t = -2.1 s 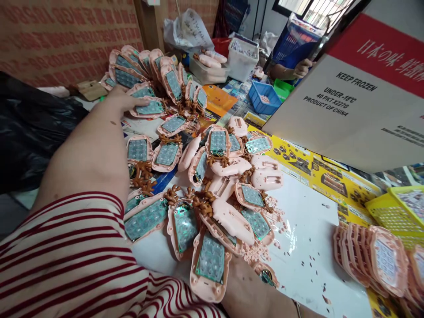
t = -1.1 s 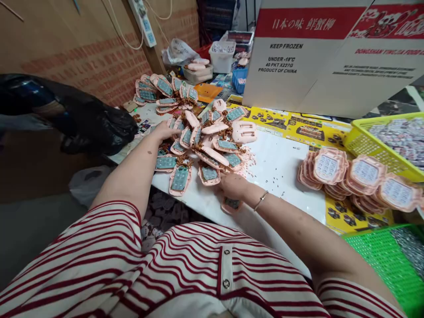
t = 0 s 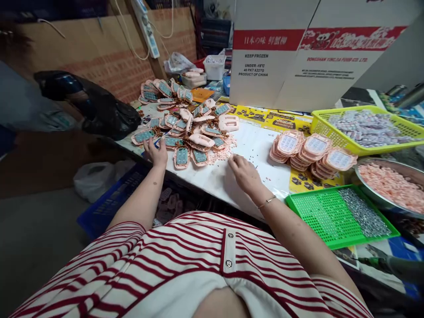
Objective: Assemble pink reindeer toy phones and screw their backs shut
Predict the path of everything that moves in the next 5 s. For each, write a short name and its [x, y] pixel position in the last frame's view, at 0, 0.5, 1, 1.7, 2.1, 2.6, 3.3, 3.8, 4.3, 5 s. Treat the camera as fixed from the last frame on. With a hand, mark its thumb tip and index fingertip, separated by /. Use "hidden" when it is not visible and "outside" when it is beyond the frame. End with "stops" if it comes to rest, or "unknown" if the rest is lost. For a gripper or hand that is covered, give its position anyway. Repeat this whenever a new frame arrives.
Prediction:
pink phone back shell with circuit board: hidden [255, 167] [248, 158] [195, 175] [185, 152] [176, 152] [195, 174] [203, 168] [212, 173] [212, 170]
pink phone back shell with antlers: hidden hidden hidden hidden [209, 123] [218, 124] [239, 133] [238, 142] [240, 167] [241, 169]
right hand: [236, 166]/[228, 160] [260, 172]/[264, 162] [253, 173]/[252, 159] [223, 146]/[218, 144] [214, 122]/[209, 124] [226, 126]/[221, 126] [245, 134]/[246, 134] [243, 139]/[243, 142] [244, 176]/[238, 171] [233, 181]/[246, 164]

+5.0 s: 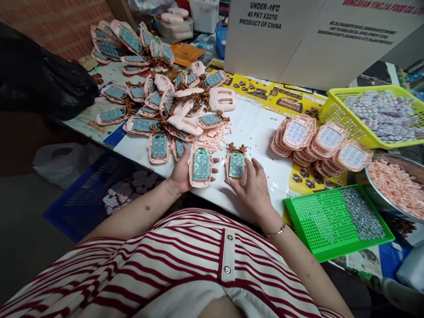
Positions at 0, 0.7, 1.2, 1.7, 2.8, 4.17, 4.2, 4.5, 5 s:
pink phone back shell with circuit board: [201, 166] [199, 174] [180, 170] [165, 172] [147, 158] [217, 198] [217, 198] [223, 208] [221, 210]
pink phone back shell with antlers: [237, 165] [240, 153] [242, 163] stops
pink phone back shell with antlers: [185, 125] [185, 125] [173, 111] [173, 77] [201, 103] stops
pink phone back shell with circuit board: hidden hidden hidden [157, 96] [160, 92] [166, 109] stops
left hand: [183, 142]/[212, 152] [204, 164]/[210, 161] [184, 159]/[189, 158] [170, 161]/[175, 162] [148, 145]/[150, 142] [230, 192]/[226, 181] [231, 193]/[227, 182] [240, 203]/[236, 195] [238, 205]/[233, 199]
right hand: [227, 179]/[243, 158] [226, 149]/[226, 136] [193, 117]/[180, 104] [192, 78]/[183, 61] [163, 112]/[155, 111] [250, 191]/[252, 181] [251, 191]/[253, 180] [254, 193]/[256, 181] [242, 198]/[246, 186]

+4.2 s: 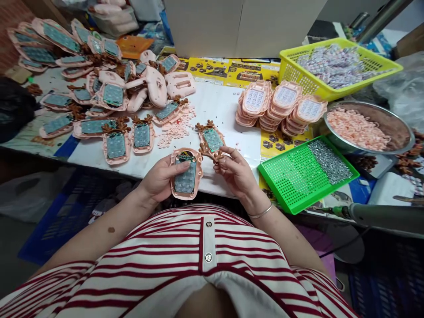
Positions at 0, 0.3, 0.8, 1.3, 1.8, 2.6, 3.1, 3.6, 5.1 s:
pink phone back shell with circuit board: [185, 174] [195, 183] [194, 186] [191, 189] [192, 195] [195, 197] [195, 201] [190, 195] [173, 197]
brown plastic antler piece: [212, 156] [216, 153] [206, 162] [205, 165] [206, 170] [206, 174] [206, 176] [199, 168] [193, 165]
left hand: [195, 163]/[195, 157] [209, 173]/[208, 169] [208, 176]/[207, 174] [206, 181]/[205, 176] [209, 186]/[208, 183] [212, 192]/[209, 191] [210, 194]/[206, 194] [205, 184]/[204, 183] [188, 188]/[194, 186]
right hand: [219, 159]/[221, 149] [222, 160]/[223, 149] [210, 168]/[214, 156] [210, 174]/[214, 161] [214, 174]/[214, 158] [201, 173]/[203, 168] [203, 175]/[204, 172] [206, 169]/[206, 169] [230, 170]/[214, 158]

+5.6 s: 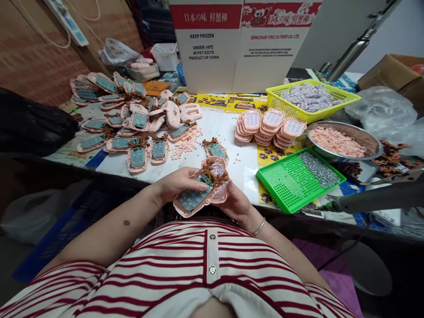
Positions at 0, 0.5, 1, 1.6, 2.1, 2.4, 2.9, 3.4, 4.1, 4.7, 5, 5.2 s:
pink phone back shell with circuit board: [195, 194] [185, 167] [190, 166] [204, 164] [195, 181] [195, 175] [195, 175] [212, 172] [215, 171] [219, 167] [196, 165] [194, 165]
brown plastic antler piece: [214, 173] [183, 142] [190, 141] [209, 146] [197, 156] [191, 157] [190, 165] [214, 163] [227, 160] [238, 154] [189, 142] [185, 142]
pink phone front shell with white keypad: [218, 179] [220, 171] [210, 167] [209, 165] [201, 181] [198, 174] [196, 174] [213, 169] [215, 168] [219, 164] [198, 165] [197, 164]
left hand: [208, 189]/[209, 185] [172, 148]/[194, 151] [190, 159]/[194, 146] [212, 168]/[204, 146] [198, 163]/[204, 160] [202, 168]/[201, 163] [201, 177]/[198, 167] [209, 168]/[209, 160] [221, 171]/[221, 158] [217, 176]/[215, 162] [193, 157]/[206, 157] [190, 156]/[203, 154]
right hand: [225, 178]/[211, 174] [227, 173]/[216, 167] [209, 175]/[207, 160] [200, 179]/[206, 158] [196, 189]/[192, 179] [193, 187]/[197, 186] [202, 185]/[199, 176] [212, 177]/[211, 167] [217, 175]/[219, 163] [226, 166]/[222, 161] [201, 176]/[205, 159] [200, 179]/[199, 175]

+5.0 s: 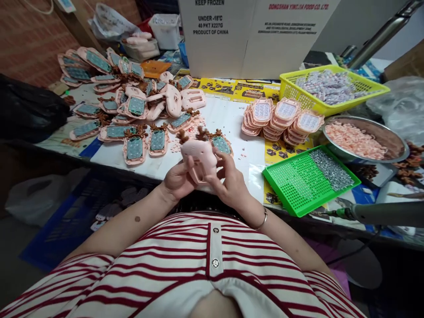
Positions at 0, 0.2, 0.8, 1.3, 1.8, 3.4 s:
pink phone back shell with circuit board: [200, 163] [198, 161] [213, 180] [219, 177] [215, 166] [242, 191]
brown plastic antler piece: [192, 135] [188, 136] hidden hidden [225, 160] [247, 168]
pink phone front shell with white keypad: [202, 162] [200, 160] [213, 178] [219, 175] [215, 165] [243, 192]
grey electric screwdriver: [390, 215] [390, 215] [390, 215] [390, 215] [390, 215] outside
left hand: [197, 154]/[211, 153] [193, 154]/[208, 150] [213, 182]/[221, 173] [222, 178]/[224, 173] [217, 165]/[217, 159] [250, 184]/[254, 177]
right hand: [204, 174]/[210, 155] [203, 177]/[203, 172] [220, 180]/[216, 175] [227, 174]/[225, 174] [224, 169]/[230, 155] [393, 223]/[372, 203]

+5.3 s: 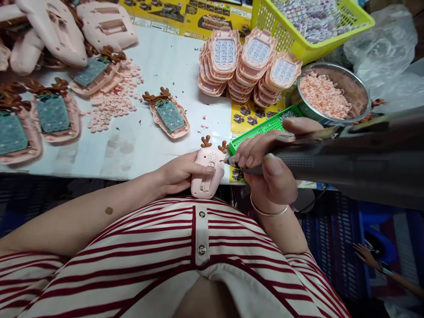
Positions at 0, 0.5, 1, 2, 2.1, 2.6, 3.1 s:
grey electric screwdriver: hidden [331, 153] [371, 168] hidden hidden [309, 144] hidden
left hand: [219, 172]/[222, 159] [219, 174]/[222, 162] [217, 171]/[218, 157] [222, 174]/[221, 163] [222, 173]/[221, 163] [221, 171]/[219, 168] [219, 178]/[219, 171]

